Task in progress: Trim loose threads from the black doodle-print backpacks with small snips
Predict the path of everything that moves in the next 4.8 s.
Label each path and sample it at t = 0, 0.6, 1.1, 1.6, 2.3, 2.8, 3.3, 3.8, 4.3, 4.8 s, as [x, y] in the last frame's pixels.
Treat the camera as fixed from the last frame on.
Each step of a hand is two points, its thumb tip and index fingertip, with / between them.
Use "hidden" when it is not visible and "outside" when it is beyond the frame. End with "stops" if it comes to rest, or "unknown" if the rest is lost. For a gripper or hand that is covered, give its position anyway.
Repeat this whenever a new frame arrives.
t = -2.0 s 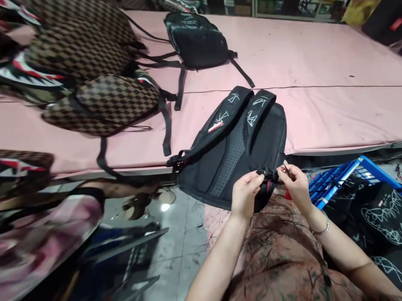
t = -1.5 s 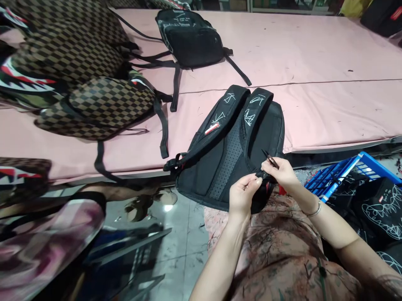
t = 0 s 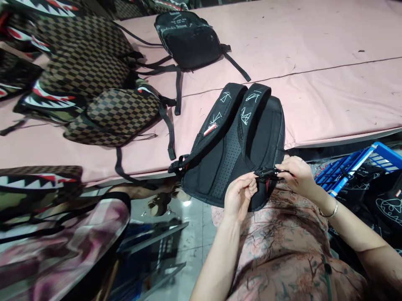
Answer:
black doodle-print backpack: [237, 145] [238, 146] [239, 146] [239, 145] [239, 146] [239, 145] [235, 146] [232, 150] [229, 154] [229, 151]
small red-handled thread snips: [275, 171] [272, 171] [278, 165] [276, 173] [274, 173] [269, 175] [273, 193] [280, 174] [283, 192] [253, 183]
left hand: [253, 181]/[259, 176] [253, 180]/[260, 176] [252, 174]/[257, 178] [265, 178]/[261, 177] [266, 180]/[263, 178] [252, 178]/[253, 176] [242, 169]/[243, 176] [276, 206]/[285, 203] [194, 182]/[205, 178] [238, 189]/[240, 182]
right hand: [279, 174]/[275, 170] [276, 174]/[273, 169] [280, 167]/[278, 165] [280, 173]/[276, 173] [276, 174]/[275, 175] [260, 181]/[263, 177] [271, 190]/[265, 182] [264, 185]/[270, 190] [277, 190]/[283, 194] [257, 187]/[253, 181]

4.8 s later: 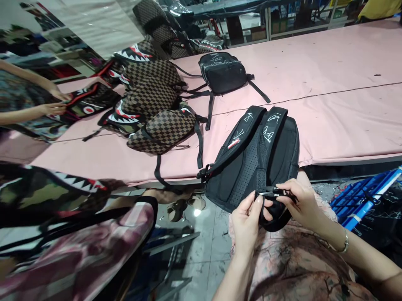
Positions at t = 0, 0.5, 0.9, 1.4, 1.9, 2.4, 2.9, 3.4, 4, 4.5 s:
small red-handled thread snips: [276, 193] [277, 192] [290, 187] [281, 183] [279, 190] [278, 190] [280, 189] [282, 186] [278, 190] [280, 189]
left hand: [263, 197]/[263, 191] [266, 197]/[268, 196] [278, 205]/[285, 205] [264, 198]/[265, 192] [265, 198]/[267, 193] [268, 199]/[268, 193] [268, 202]/[269, 193] [265, 196]/[269, 194] [268, 198]/[271, 193] [269, 196]/[275, 197]
right hand: [280, 197]/[276, 191] [280, 195]/[278, 193] [280, 188]/[277, 188] [286, 185]/[280, 180] [284, 192]/[279, 188] [286, 191]/[281, 190] [285, 190]/[281, 186] [287, 187]/[283, 183] [285, 192]/[280, 188] [286, 190]/[283, 192]

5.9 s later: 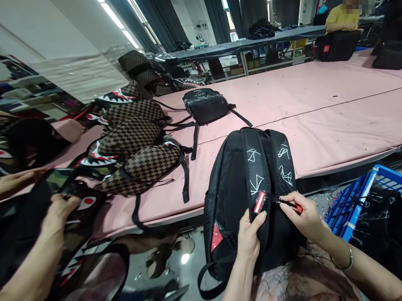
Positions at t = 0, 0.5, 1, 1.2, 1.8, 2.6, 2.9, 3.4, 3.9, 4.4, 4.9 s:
small red-handled thread snips: [283, 201] [287, 205] [287, 204] [288, 204] [284, 195] [280, 190] [275, 193] [275, 191] [275, 191] [276, 190] [272, 197]
left hand: [266, 214]/[262, 204] [267, 213]/[262, 203] [269, 216]/[264, 205] [268, 217]/[263, 205] [268, 225]/[263, 210] [267, 235]/[264, 217] [267, 238]/[265, 217] [266, 238]/[266, 216] [266, 238]/[266, 216] [265, 237]/[266, 214] [266, 235]/[268, 221]
right hand: [282, 205]/[280, 205] [286, 208]/[284, 207] [284, 206]/[281, 205] [285, 206]/[283, 204] [282, 199]/[281, 198] [283, 199]/[279, 194] [278, 204]/[276, 198] [279, 201]/[276, 195] [279, 201]/[275, 194] [279, 199]/[275, 193] [275, 207]/[273, 200]

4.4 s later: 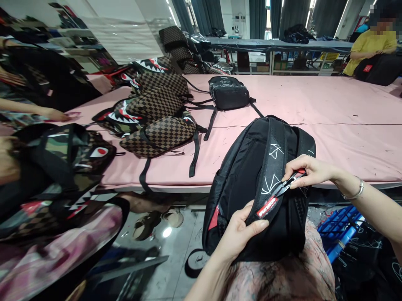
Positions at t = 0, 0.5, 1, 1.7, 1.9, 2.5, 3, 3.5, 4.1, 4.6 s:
small red-handled thread snips: [288, 182] [284, 187] [282, 191] [284, 188] [283, 188] [273, 196] [266, 197] [296, 157] [281, 184] [276, 189]
left hand: [269, 222]/[271, 203] [270, 221]/[272, 209] [271, 220]/[274, 206] [269, 220]/[271, 200] [269, 218]/[270, 200] [272, 212]/[274, 201] [274, 209]/[274, 197] [265, 216]/[266, 201] stops
right hand: [290, 191]/[285, 186] [286, 197]/[283, 191] [284, 200]/[281, 195] [287, 196]/[283, 189] [285, 195]/[282, 190] [277, 190]/[272, 190] [280, 195]/[272, 193] [294, 165]/[297, 154] [287, 187]/[280, 181] [282, 188]/[277, 188]

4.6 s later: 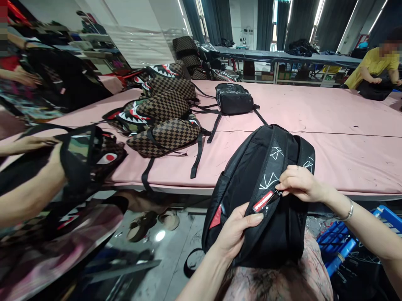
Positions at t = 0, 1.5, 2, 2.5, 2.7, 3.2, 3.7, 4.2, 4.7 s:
small red-handled thread snips: [278, 193] [277, 191] [288, 193] [291, 196] [292, 198] [291, 196] [292, 196] [294, 197] [295, 198]
left hand: [264, 218]/[268, 205] [277, 212]/[276, 198] [283, 201]/[280, 192] [289, 197]/[286, 190] [289, 196]/[286, 189] stops
right hand: [284, 193]/[278, 192] [284, 194]/[279, 191] [296, 198]/[292, 189] [297, 205]/[294, 196] [299, 206]/[295, 198] [296, 204]/[294, 196] [299, 204]/[296, 197] stops

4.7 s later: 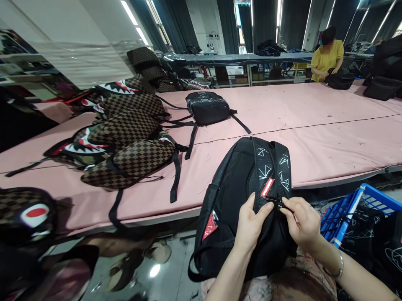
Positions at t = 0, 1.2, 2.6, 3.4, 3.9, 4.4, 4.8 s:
black doodle-print backpack: [246, 209] [246, 212] [253, 216] [246, 220] [252, 205] [263, 185] [259, 157]
small red-handled thread snips: [278, 202] [290, 189] [266, 227] [212, 152] [317, 137] [352, 184] [247, 202]
left hand: [273, 203]/[270, 193] [264, 216]/[262, 206] [199, 161]/[202, 162] [194, 166]/[195, 170] [207, 162]/[198, 147] [196, 135]/[187, 122] [216, 134]/[203, 109]
right hand: [284, 209]/[282, 202] [290, 191]/[288, 183] [266, 219]/[270, 219] [227, 152]/[224, 152] [312, 141]/[310, 132] [332, 171]/[328, 160] [249, 188]/[242, 179]

